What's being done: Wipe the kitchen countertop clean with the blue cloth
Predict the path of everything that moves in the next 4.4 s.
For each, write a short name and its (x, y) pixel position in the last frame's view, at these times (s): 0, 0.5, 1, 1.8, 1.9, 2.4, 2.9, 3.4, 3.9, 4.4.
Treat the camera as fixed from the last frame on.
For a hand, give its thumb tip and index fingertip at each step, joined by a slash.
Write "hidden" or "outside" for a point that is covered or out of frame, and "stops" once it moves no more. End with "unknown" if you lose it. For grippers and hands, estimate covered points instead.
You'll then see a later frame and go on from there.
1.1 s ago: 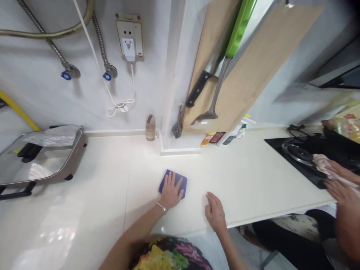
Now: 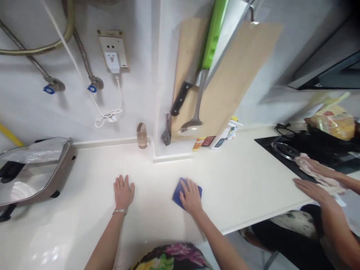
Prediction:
blue cloth: (187, 194) (215, 183) (215, 165) (207, 154) (210, 157) (211, 161) (209, 154) (205, 165) (173, 174) (146, 168)
left hand: (132, 184)/(127, 176) (133, 180)/(126, 176) (138, 177)/(127, 173) (138, 177)/(126, 174) (138, 177)/(126, 174) (138, 176)/(127, 174) (138, 177)/(127, 174) (137, 179)/(127, 174) (137, 180)/(127, 175) (134, 182)/(127, 177)
right hand: (182, 193)/(182, 181) (210, 180)/(211, 171) (209, 162)/(211, 156) (203, 154)/(201, 148) (206, 158)/(203, 153) (202, 160)/(206, 153) (200, 154)/(203, 147) (195, 167)/(199, 158) (165, 183)/(166, 169) (137, 177)/(139, 164)

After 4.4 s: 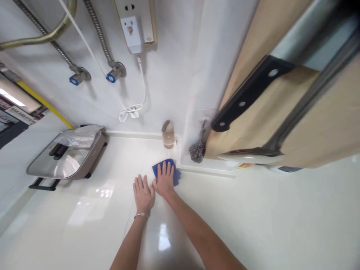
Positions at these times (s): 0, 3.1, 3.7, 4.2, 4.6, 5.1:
blue cloth: (166, 173) (158, 244) (125, 250) (176, 263) (125, 230) (119, 182)
left hand: (150, 185)/(145, 176) (85, 212)/(83, 202) (87, 214)/(81, 205) stops
right hand: (154, 180)/(159, 165) (146, 260)/(148, 234) outside/(112, 254) outside/(162, 269) (125, 250)/(112, 236) (117, 193)/(111, 182)

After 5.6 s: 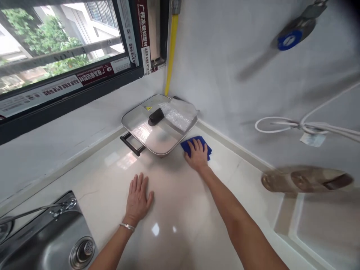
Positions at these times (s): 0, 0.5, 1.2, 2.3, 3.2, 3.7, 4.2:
blue cloth: (196, 149) (198, 143) (182, 210) (117, 233) (82, 181) (89, 201) (105, 247)
left hand: (151, 193)/(148, 177) (150, 192)/(147, 177) (145, 204)/(146, 189) unknown
right hand: (186, 153)/(189, 142) (187, 144)/(192, 135) (169, 216)/(171, 199) (104, 246)/(106, 222) (74, 192)/(68, 181) (83, 216)/(73, 209) outside/(87, 264)

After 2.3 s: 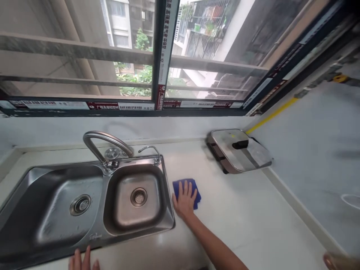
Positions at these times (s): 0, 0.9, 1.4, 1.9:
blue cloth: (187, 194) (172, 150) (173, 164) (181, 195)
right hand: (175, 194)/(181, 182) (165, 153)/(165, 145) (167, 169)/(163, 162) (174, 206)/(168, 196)

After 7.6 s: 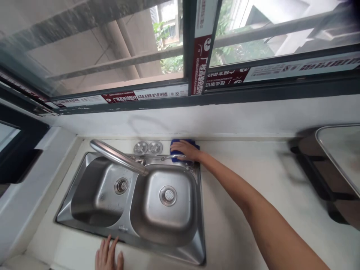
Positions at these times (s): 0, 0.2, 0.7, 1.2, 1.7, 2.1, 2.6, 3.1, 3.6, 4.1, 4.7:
blue cloth: (184, 150) (197, 152) (220, 161) (213, 214) (206, 184) (204, 173) (204, 182) (211, 237) (210, 184) (222, 206) outside
left hand: (118, 254)/(118, 238) (119, 254)/(118, 239) (120, 254)/(118, 238) (120, 254)/(118, 239) (121, 254)/(118, 240) (120, 255)/(118, 239) (121, 255)/(118, 239) (121, 255)/(118, 239) (121, 255)/(119, 239) (121, 259)/(119, 243) outside/(118, 254)
right hand: (176, 159)/(170, 152) (190, 159)/(184, 152) (211, 160)/(212, 151) (206, 218)/(201, 204) (195, 182)/(198, 168) (193, 173)/(195, 161) (196, 183)/(193, 170) (203, 236)/(196, 220) (202, 184)/(202, 170) (215, 203)/(215, 187) outside

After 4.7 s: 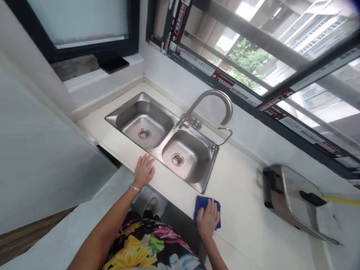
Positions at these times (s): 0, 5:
blue cloth: (208, 212) (146, 94)
right hand: (203, 210)/(210, 200) (141, 91)/(142, 89)

